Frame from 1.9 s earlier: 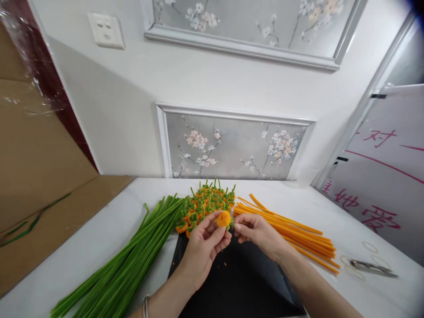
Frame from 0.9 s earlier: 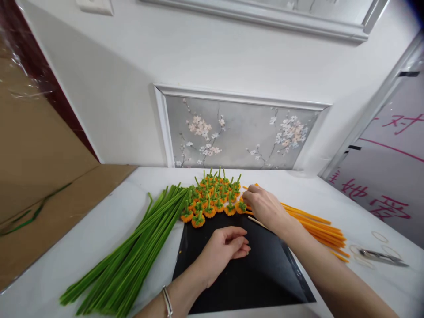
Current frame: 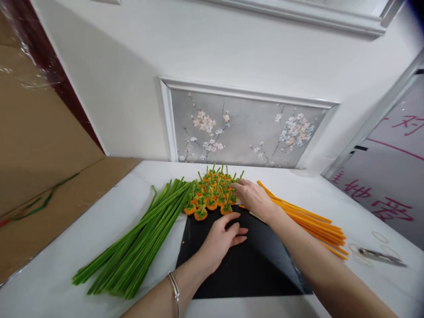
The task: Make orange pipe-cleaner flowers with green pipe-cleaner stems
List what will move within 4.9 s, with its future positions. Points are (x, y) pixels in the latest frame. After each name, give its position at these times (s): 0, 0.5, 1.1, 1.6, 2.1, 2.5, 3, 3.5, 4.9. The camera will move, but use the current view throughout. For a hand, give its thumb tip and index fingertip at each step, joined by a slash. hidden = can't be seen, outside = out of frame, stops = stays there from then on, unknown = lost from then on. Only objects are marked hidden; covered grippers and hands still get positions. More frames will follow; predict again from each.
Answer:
orange pipe-cleaner flower with green stem: (235, 188) (239, 177) (239, 177) (239, 177) (239, 177) hidden hidden hidden hidden
pair of orange pipe cleaners: hidden hidden hidden hidden (312, 227) (245, 231) (246, 232) (246, 261) (278, 295)
single orange pipe cleaner: hidden hidden hidden hidden hidden (295, 247) (303, 264) (262, 259) (313, 310)
left hand: (239, 223)/(240, 215) (250, 226)/(250, 235) (252, 231)/(250, 237) (254, 228)/(250, 229) (248, 223)/(244, 219) (235, 217)/(234, 215) (232, 212)/(229, 212) (225, 217)/(223, 214) (235, 222)/(236, 224)
right hand: (236, 191)/(233, 188) (253, 223)/(253, 238) (275, 209)/(269, 211) (271, 208)/(268, 209) (278, 208)/(270, 208) (253, 238)/(246, 234) (248, 226)/(248, 227) (262, 231)/(264, 236) (280, 234)/(271, 230)

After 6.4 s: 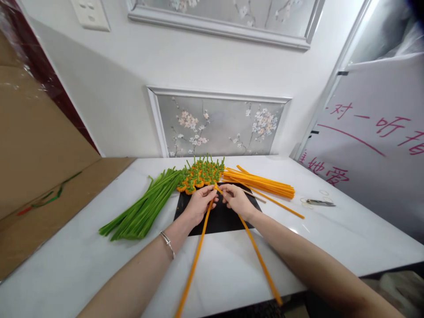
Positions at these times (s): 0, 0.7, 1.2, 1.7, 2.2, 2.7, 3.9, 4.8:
left hand: (219, 191)/(219, 188) (220, 188)/(221, 188) (224, 191)/(222, 191) (221, 188)/(220, 192) (219, 189)/(217, 193) (221, 191)/(217, 194) (220, 195)/(220, 193) (222, 193)/(220, 198)

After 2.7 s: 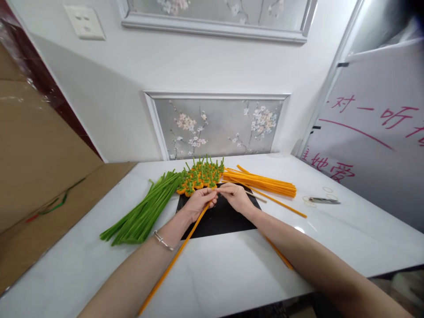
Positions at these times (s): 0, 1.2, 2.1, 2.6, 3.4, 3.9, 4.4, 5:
right hand: (221, 191)/(213, 192) (221, 192)/(218, 192) (223, 191)/(222, 195) (223, 189)/(217, 187) (224, 192)/(224, 197) (223, 190)/(223, 196) (224, 190)/(220, 193) (223, 195)/(222, 201)

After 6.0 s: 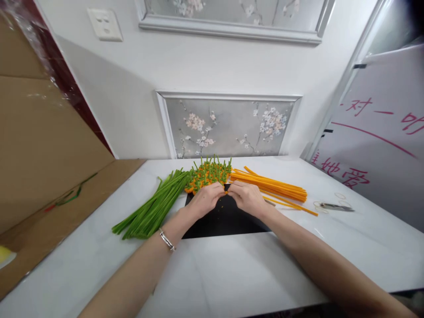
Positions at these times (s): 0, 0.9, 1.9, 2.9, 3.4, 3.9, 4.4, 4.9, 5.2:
pair of orange pipe cleaners: (226, 193) (226, 194) (255, 191) (316, 207) (314, 206) (305, 207) (316, 198) (313, 199) (304, 202)
thin wooden stick: (271, 201) (271, 201) (271, 201) (254, 195) (243, 191) (224, 200) (210, 208) (223, 205) (219, 204)
left hand: (224, 193)/(226, 198) (226, 195)/(228, 197) (215, 200)/(213, 208) (229, 193)/(229, 199) (230, 196)/(230, 195) (225, 184)/(225, 186) (230, 200)/(232, 200) (225, 207)/(227, 209) (221, 204)/(223, 207)
right hand: (230, 191)/(229, 194) (231, 192)/(228, 194) (263, 189)/(260, 193) (249, 187)/(250, 189) (247, 191)/(247, 194) (229, 188)/(227, 188) (234, 189)/(228, 191) (232, 196)/(228, 197) (231, 196)/(229, 199)

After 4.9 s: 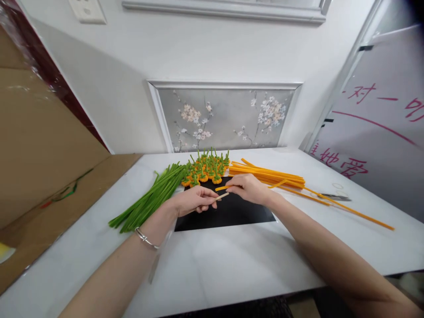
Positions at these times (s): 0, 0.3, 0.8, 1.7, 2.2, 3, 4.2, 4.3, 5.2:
pair of orange pipe cleaners: (308, 190) (300, 193) (298, 193) (300, 196) (294, 196) (297, 206) (273, 186) (270, 185) (263, 196)
thin wooden stick: (217, 199) (215, 197) (226, 209) (240, 201) (228, 183) (229, 191) (227, 177) (227, 175) (241, 197)
left hand: (220, 201)/(222, 202) (216, 198)/(218, 200) (222, 196)/(216, 214) (229, 206)/(229, 196) (218, 190)/(221, 188) (215, 194)/(220, 198) (211, 182)/(217, 179) (209, 181)/(215, 178) (224, 197)/(230, 193)
right hand: (227, 189)/(223, 190) (226, 190)/(224, 193) (225, 196)/(220, 201) (231, 195)/(231, 194) (223, 197)/(221, 201) (226, 186)/(224, 186) (229, 200)/(232, 206) (228, 201)/(232, 206) (233, 179)/(233, 182)

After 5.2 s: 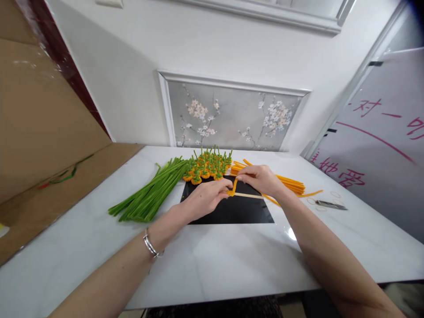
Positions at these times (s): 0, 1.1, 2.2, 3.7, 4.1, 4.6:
pair of orange pipe cleaners: (266, 196) (226, 187) (225, 189) (229, 187) (224, 188) (232, 187)
thin wooden stick: (244, 195) (232, 188) (229, 178) (236, 181) (228, 178) (239, 194)
left hand: (227, 194)/(234, 190) (218, 189)/(225, 187) (215, 181)/(223, 176) (217, 185)/(229, 180) (211, 182)/(221, 179) (219, 191)/(230, 191)
right hand: (238, 177)/(236, 180) (231, 183)/(228, 183) (227, 196)/(234, 203) (230, 194)/(234, 200) (228, 194)/(237, 202) (234, 178)/(233, 180)

